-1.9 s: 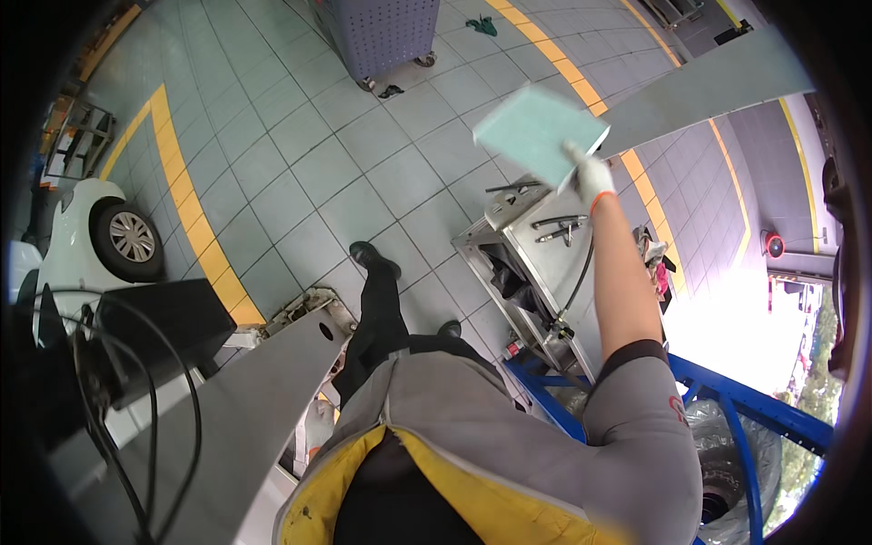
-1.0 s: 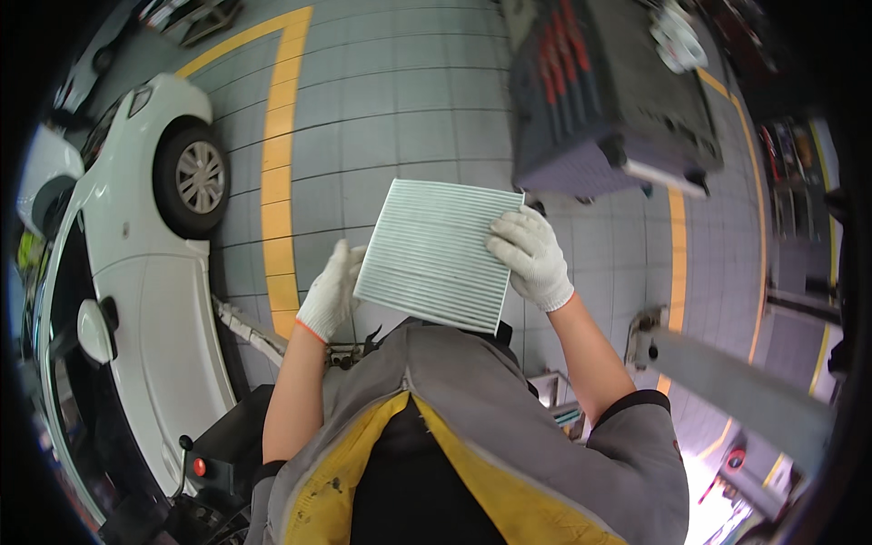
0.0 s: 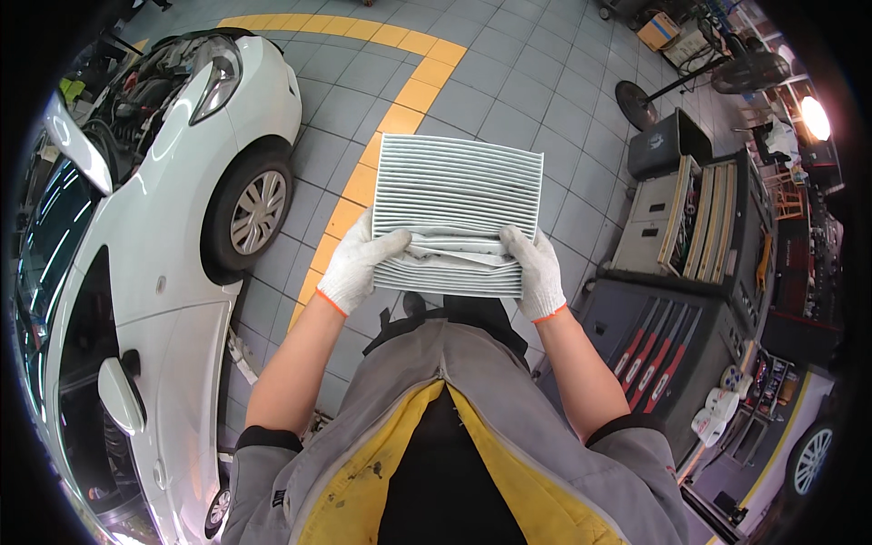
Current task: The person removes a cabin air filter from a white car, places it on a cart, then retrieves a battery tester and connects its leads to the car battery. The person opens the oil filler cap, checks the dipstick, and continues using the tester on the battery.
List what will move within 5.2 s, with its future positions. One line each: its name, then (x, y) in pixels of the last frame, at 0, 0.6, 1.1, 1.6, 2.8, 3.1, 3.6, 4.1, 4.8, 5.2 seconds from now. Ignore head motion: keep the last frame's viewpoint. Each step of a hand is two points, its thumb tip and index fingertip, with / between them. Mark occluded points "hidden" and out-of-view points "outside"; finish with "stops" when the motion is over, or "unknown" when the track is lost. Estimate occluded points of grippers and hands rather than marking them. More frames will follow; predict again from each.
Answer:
pleated cabin air filter: (456, 215) (433, 16) (568, 19) outside outside outside outside outside hidden hidden
left hand: (406, 234)/(407, 207) (400, 19)/(400, 27) (333, 30)/(332, 41) outside outside outside outside/(284, 4) outside (256, 34)/(263, 36) (256, 36)/(260, 39)
right hand: (505, 229)/(499, 221) (475, 4)/(465, 18) (573, 17)/(586, 25) outside outside outside outside outside outside (172, 24)/(174, 27)

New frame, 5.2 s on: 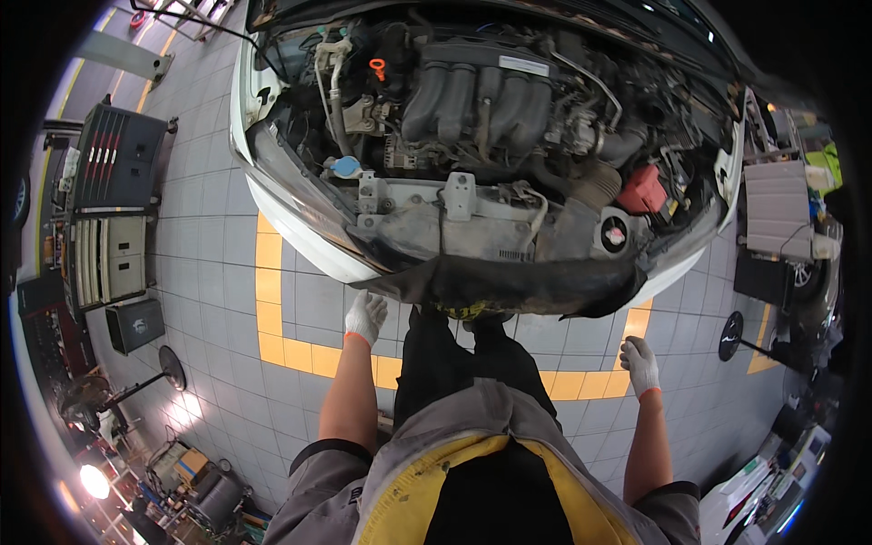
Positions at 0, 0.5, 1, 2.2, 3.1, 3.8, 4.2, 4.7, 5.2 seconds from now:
black fender cover: (484, 286) (483, 298) (412, 251) (437, 258) (430, 267) (447, 260) stops
left hand: (361, 290)/(371, 294) (357, 289)/(354, 286) (342, 178)/(326, 165) (282, 157)/(279, 165) (329, 161)/(325, 151) (343, 244)/(335, 227) (446, 348)/(434, 345) (444, 363)/(440, 363) (425, 434)/(428, 431)
right hand: (628, 344)/(625, 339) (567, 408)/(572, 403) (574, 381)/(577, 375) (539, 407)/(543, 406) (552, 414)/(555, 413) (607, 380)/(604, 378) (642, 352)/(636, 352) (632, 323)/(626, 320) (603, 317)/(604, 311)

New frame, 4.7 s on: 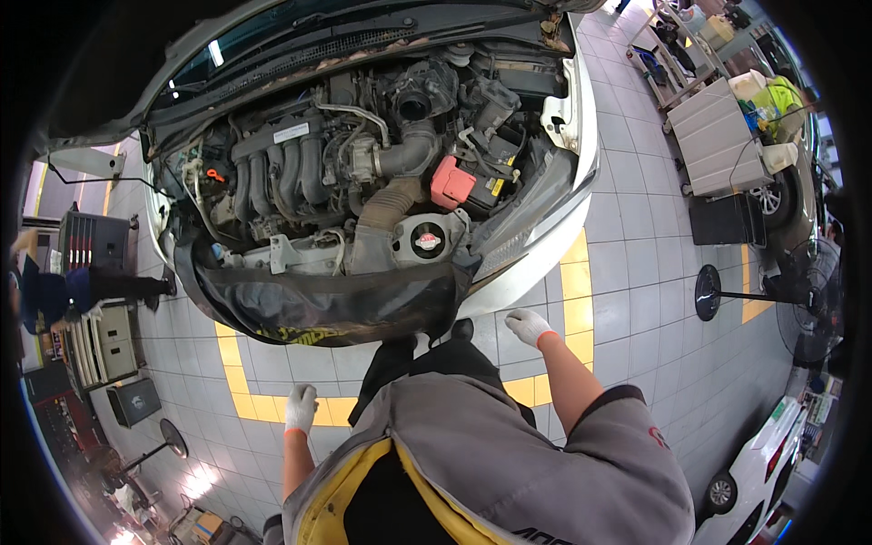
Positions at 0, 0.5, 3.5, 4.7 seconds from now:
left hand: (311, 388)/(314, 389) (339, 456)/(345, 454) (96, 294)/(95, 293) (83, 291)/(84, 289)
right hand: (508, 321)/(508, 318) (477, 321)/(484, 315) (96, 203)/(101, 201) (100, 190)/(105, 189)

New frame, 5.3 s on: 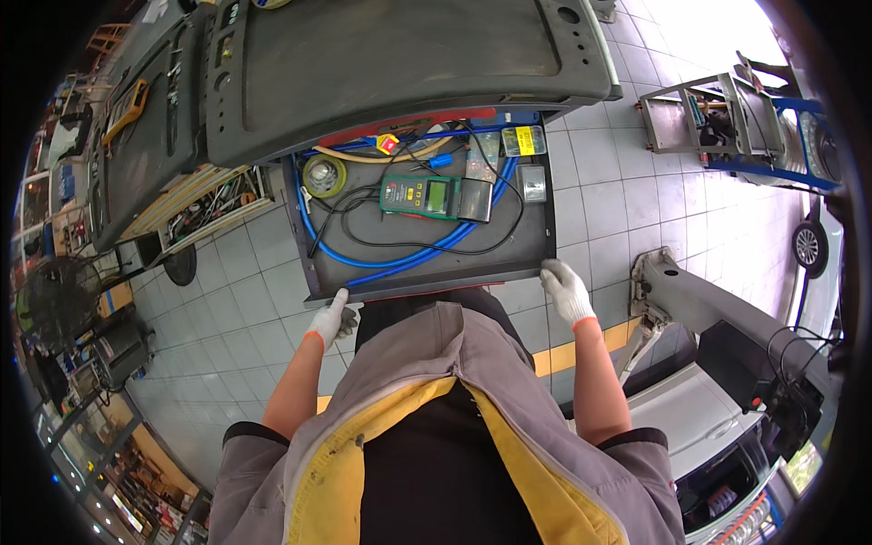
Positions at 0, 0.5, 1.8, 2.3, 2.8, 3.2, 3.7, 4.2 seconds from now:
green battery tester: (433, 198) (427, 197) hidden hidden hidden outside outside (246, 517)
orange and black tester: (125, 110) (125, 110) (125, 110) (125, 110) (125, 110) (160, 91) (144, 234) outside
tool cabinet drawer with red handle: hidden hidden (424, 216) (436, 149) (436, 149) hidden hidden hidden
tool cabinet drawer with red handle: (425, 218) (424, 214) (411, 162) (383, 123) (367, 133) hidden hidden hidden
red tester clamp: hidden hidden hidden hidden hidden (332, 354) (281, 453) (261, 497)
left hand: (342, 289)/(353, 316) (352, 305)/(348, 309) (371, 216)/(366, 202) (307, 169)/(311, 157) (122, 140)/(126, 153) (130, 101)/(144, 95) unknown
right hand: (544, 273)/(544, 265) (448, 225)/(440, 173) unknown

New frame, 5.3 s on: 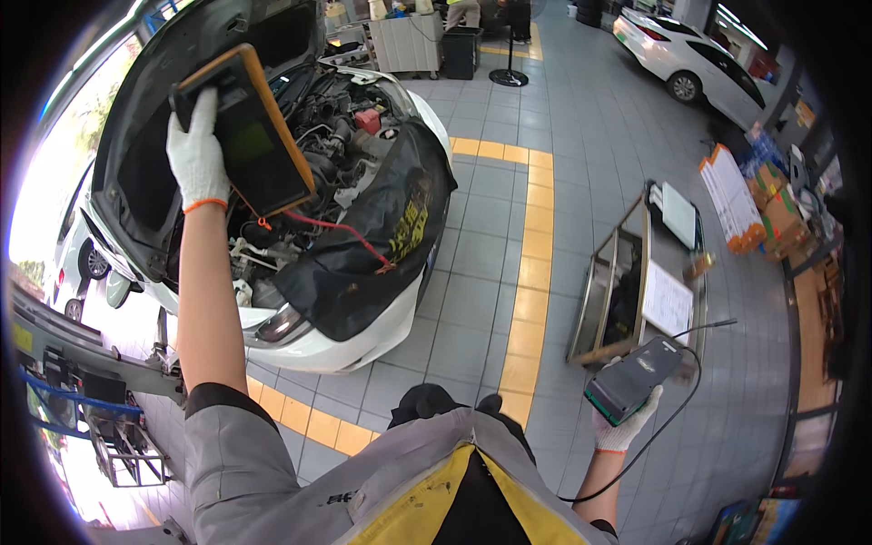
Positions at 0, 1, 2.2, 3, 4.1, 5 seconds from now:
green battery tester: (634, 379) (556, 106) (490, 37) (425, 35) (405, 66) (373, 164)
orange and black tester: (248, 132) (347, 212) (358, 185) stops
red tester clamp: hidden hidden hidden (507, 50) (473, 89) (416, 77)
left hand: (207, 90)/(207, 88) (364, 190)/(350, 188) (481, 36)/(484, 27) (421, 32)/(420, 38) (403, 56)/(399, 68) (361, 157)/(362, 175)
right hand: (661, 385)/(638, 358) (571, 93)/(551, 101) (499, 30)/(487, 47) (514, 38)/(512, 45) (498, 73)/(498, 76) (458, 14)/(464, 19)

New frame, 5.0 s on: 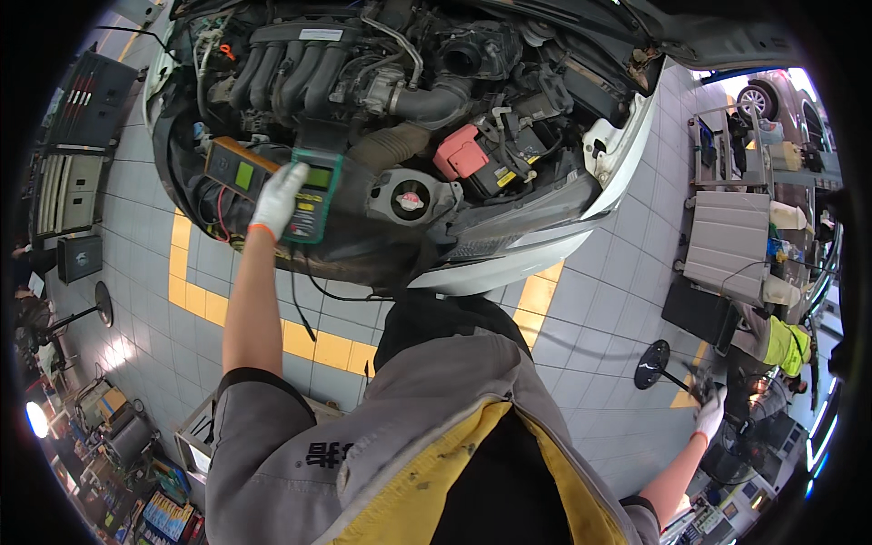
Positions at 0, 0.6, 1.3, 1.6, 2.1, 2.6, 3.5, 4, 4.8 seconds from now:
green battery tester: (313, 184) (367, 171) (374, 183) stops
red battery terminal cover: (461, 153) (461, 153) (461, 153) (461, 150) (458, 153) (470, 146) (464, 149) (464, 149) (480, 140)
red tester clamp: (542, 280) (550, 173) (602, 198) (584, 199) (581, 202) (570, 195) (484, 214) (432, 213) (467, 183)
black tester clamp: hidden (523, 173) (592, 202) (574, 199) (571, 202) (563, 200) (538, 188) (526, 183) (518, 178)
left hand: (299, 166)/(299, 166) (359, 177)/(337, 164) (460, 193)/(451, 189) (460, 165)/(455, 185) (470, 166)/(469, 183) (513, 162)/(494, 165) (498, 217)/(486, 206) (448, 209)/(452, 217) (480, 189)/(471, 201)
right hand: (720, 386)/(708, 388) (596, 212)/(586, 198) (610, 236)/(601, 234) (589, 244)/(583, 248) (583, 245)/(579, 248) (565, 240)/(564, 238) (505, 198)/(487, 196) (513, 179)/(506, 183) (518, 155)/(514, 160)

